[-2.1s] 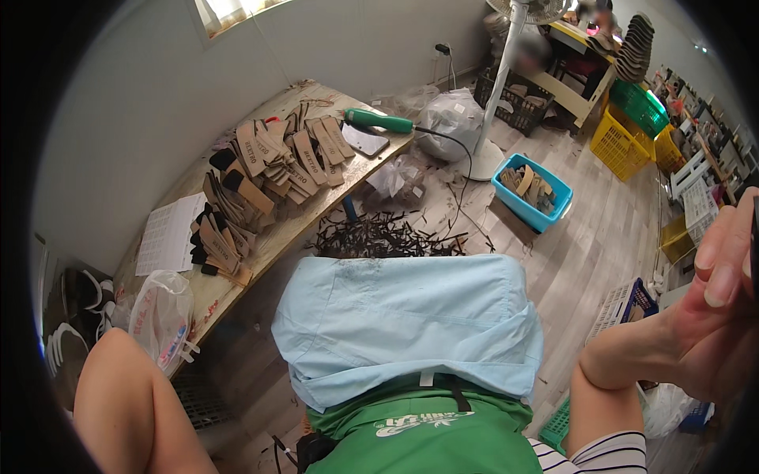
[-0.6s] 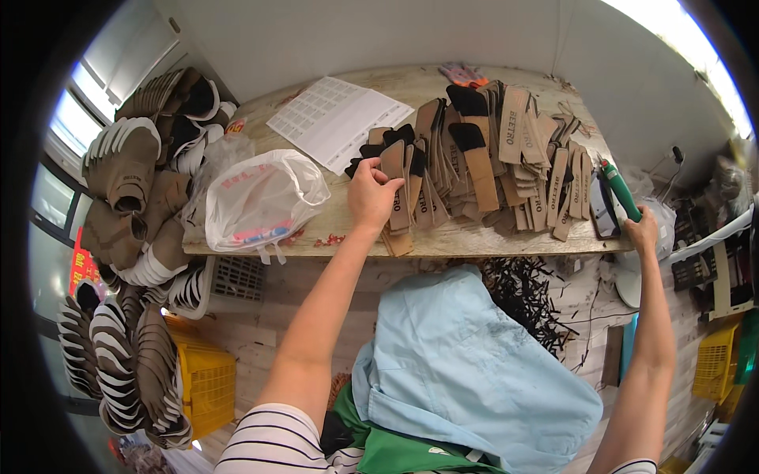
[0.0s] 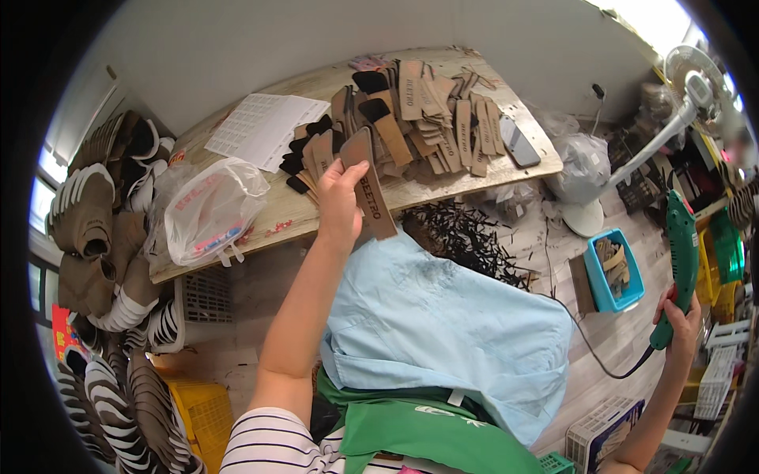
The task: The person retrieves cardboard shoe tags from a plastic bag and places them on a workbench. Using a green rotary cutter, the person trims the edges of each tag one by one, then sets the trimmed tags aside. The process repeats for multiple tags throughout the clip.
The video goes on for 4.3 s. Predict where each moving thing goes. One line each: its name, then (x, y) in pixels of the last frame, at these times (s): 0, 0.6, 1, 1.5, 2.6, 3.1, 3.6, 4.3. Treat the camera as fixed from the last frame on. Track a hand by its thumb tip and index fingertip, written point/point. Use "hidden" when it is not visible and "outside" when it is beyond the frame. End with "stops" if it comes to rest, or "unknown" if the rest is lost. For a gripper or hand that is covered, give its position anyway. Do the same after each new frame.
green electric cutter: (682, 261) (601, 378) (562, 373) (562, 367) (579, 362) (575, 370) (570, 376) (554, 366)
brown BEETRO shoe tag: (369, 185) (528, 300) (530, 306) (532, 310) (507, 319) (486, 315) (473, 317) (452, 309)
left hand: (362, 155)/(361, 152) (533, 265)/(531, 267) (535, 275)/(534, 274) (539, 287)/(538, 284) (528, 304)/(536, 286) (513, 314)/(525, 298) (504, 320)/(516, 311) (482, 312)/(494, 299)
right hand: (669, 301)/(669, 290) (558, 407)/(564, 398) (528, 402)/(538, 399) (527, 398)/(538, 393) (544, 395)/(552, 388) (550, 403)/(558, 392) (559, 405)/(570, 398) (552, 394)/(563, 389)

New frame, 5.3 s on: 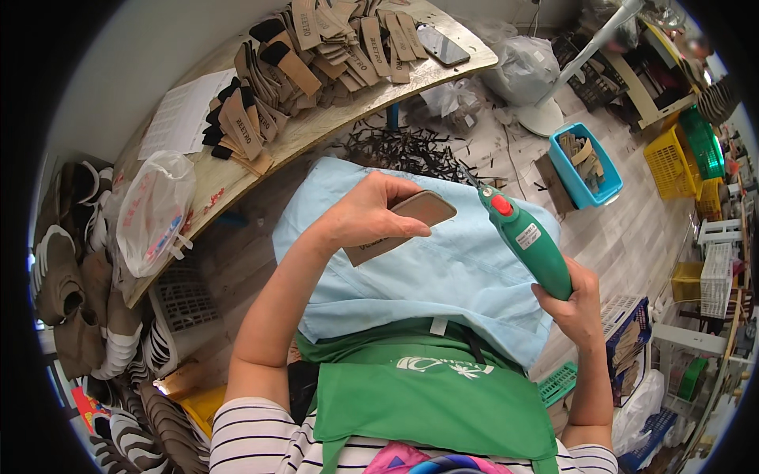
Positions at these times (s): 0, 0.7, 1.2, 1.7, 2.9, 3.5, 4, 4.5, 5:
green electric cutter: (528, 241) (517, 236) (515, 240) (510, 240) (506, 243) (513, 236) (527, 233) (529, 244) (530, 263)
brown BEETRO shoe tag: (401, 229) (177, 195) (172, 196) stops
brown BEETRO shoe tag: (241, 126) (241, 126) (241, 126) (241, 126) (456, 181) (471, 194) (452, 213) (417, 224) (397, 232)
left hand: (428, 235)/(425, 220) (149, 180)/(157, 179) (197, 180)/(174, 175) (235, 124)/(224, 126) (447, 147)/(447, 138) (473, 174)/(468, 154) (459, 180)/(459, 159) (443, 204)/(460, 179) (429, 223)/(454, 212)
right hand: (537, 289)/(550, 280) (527, 278)/(538, 275) (523, 281)/(535, 279) (518, 279)/(532, 280) (502, 295)/(521, 292) (505, 289)/(519, 282) (521, 288)/(531, 277) (532, 300)/(541, 284) (552, 307)/(567, 295)

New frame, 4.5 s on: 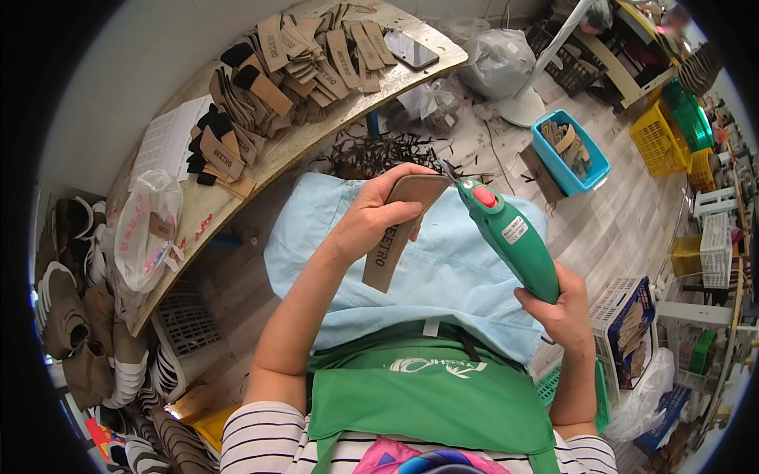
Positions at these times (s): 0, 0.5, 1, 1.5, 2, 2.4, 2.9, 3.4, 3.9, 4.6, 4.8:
green electric cutter: (511, 239) (514, 258) (520, 220) (540, 219) (526, 220) (518, 232) (496, 244) (496, 243) (504, 220) (521, 246) (513, 249)
brown BEETRO shoe tag: (395, 231) (376, 241) (395, 249) (254, 181) (193, 208) stops
brown BEETRO shoe tag: (222, 154) (222, 154) (222, 154) (222, 154) (228, 152) (231, 139) (425, 181) (442, 198) (450, 221) (383, 229) (384, 231)
left hand: (417, 209)/(434, 182) (405, 229)/(430, 216) (433, 251)/(429, 231) (242, 148)/(248, 148) (216, 139)/(196, 144) (224, 127)/(214, 124) (411, 149)/(412, 150) (435, 166)/(434, 164) (450, 194)/(446, 185) (412, 212)/(417, 200) (412, 211)/(419, 202)
right hand: (518, 295)/(527, 278) (541, 300)/(556, 287) (528, 273)/(538, 258) (543, 270)/(548, 264) (530, 270)/(535, 266) (519, 282)/(525, 275) (497, 296)/(516, 289) (498, 295)/(512, 285) (500, 280)/(511, 266) (531, 298)/(543, 282) (528, 300)/(540, 286)

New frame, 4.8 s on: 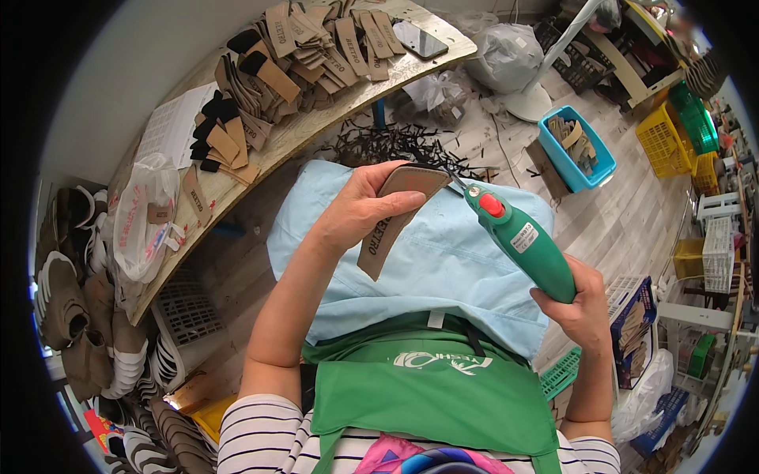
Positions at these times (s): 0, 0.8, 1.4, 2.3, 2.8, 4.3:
green electric cutter: (522, 241) (524, 253) (501, 252) (527, 233) (516, 239) (505, 228)
brown BEETRO shoe tag: (393, 218) (389, 232) (384, 250) (190, 200) stops
brown BEETRO shoe tag: hidden hidden hidden hidden (194, 138) (464, 209)
left hand: (421, 198)/(428, 189) (424, 222)/(431, 219) (426, 241)/(432, 239) (222, 130)/(196, 132) (198, 144)/(198, 150) (459, 179)/(459, 170)
right hand: (536, 292)/(548, 279) (559, 296)/(567, 277) (545, 288)/(553, 271) (535, 280)/(543, 269) (524, 285)/(537, 276) (500, 282)/(516, 270)

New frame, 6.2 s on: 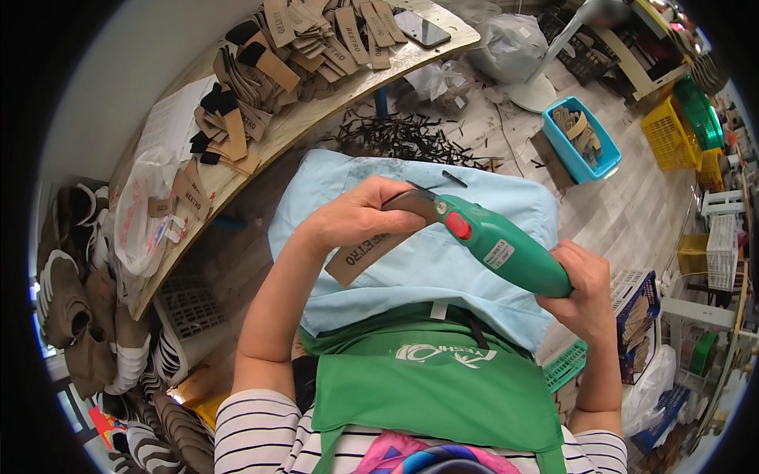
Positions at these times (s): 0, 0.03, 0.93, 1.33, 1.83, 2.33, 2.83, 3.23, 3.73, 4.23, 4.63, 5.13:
green electric cutter: (503, 245) (506, 243) (487, 244) (501, 212) (539, 163) (513, 238) (510, 239) (517, 248) (509, 251) (536, 220) (552, 219) (535, 229)
brown BEETRO shoe tag: (377, 239) (376, 236) (357, 242) (386, 242) (452, 224) (381, 190) (386, 195) (376, 193) (380, 206) (346, 145) (204, 184) (186, 183)
left hand: (418, 225)/(425, 224) (414, 222)/(421, 220) (401, 230)/(407, 224) (424, 243)/(419, 237) (498, 255)/(508, 228) (429, 170)/(434, 161) (441, 181)/(445, 174) (438, 189)/(439, 185) (443, 211)/(447, 206) (379, 179)/(372, 166) (181, 175)/(180, 180) (252, 109)/(226, 108)
right hand: (545, 287)/(555, 272) (544, 286)/(555, 271) (528, 285)/(538, 270) (513, 266)/(525, 246) (524, 239)/(533, 219) (529, 289)/(541, 279) (527, 292)/(541, 282) (546, 293)/(558, 279) (545, 290)/(557, 275) (548, 272)/(558, 252) (556, 266)/(562, 252) (538, 274)/(550, 266)

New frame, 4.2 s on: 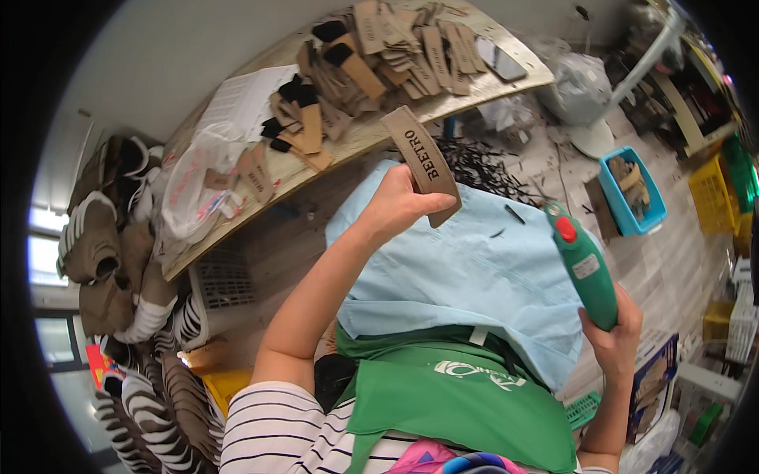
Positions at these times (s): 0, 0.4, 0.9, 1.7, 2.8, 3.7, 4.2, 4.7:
green electric cutter: (584, 265) (596, 266) (579, 273) (569, 267) (577, 263) (583, 266) (582, 282) (595, 265)
brown BEETRO shoe tag: (425, 164) (271, 169) (253, 164) stops
brown BEETRO shoe tag: hidden hidden hidden (475, 172) (546, 215) (504, 240) (477, 232) (306, 173)
left hand: (450, 202)/(444, 188) (248, 155)/(246, 159) (326, 107)/(299, 100) (453, 129)/(449, 113) (550, 190)/(548, 182) (530, 218)/(536, 199) (514, 227)/(526, 213) (306, 132)/(300, 123)
right hand: (585, 315)/(597, 299) (592, 312)/(600, 299) (574, 316)/(586, 311) (562, 314)/(578, 310) (561, 314)/(574, 303) (573, 323)/(586, 306) (590, 330)/(603, 321) (588, 315)/(596, 307)

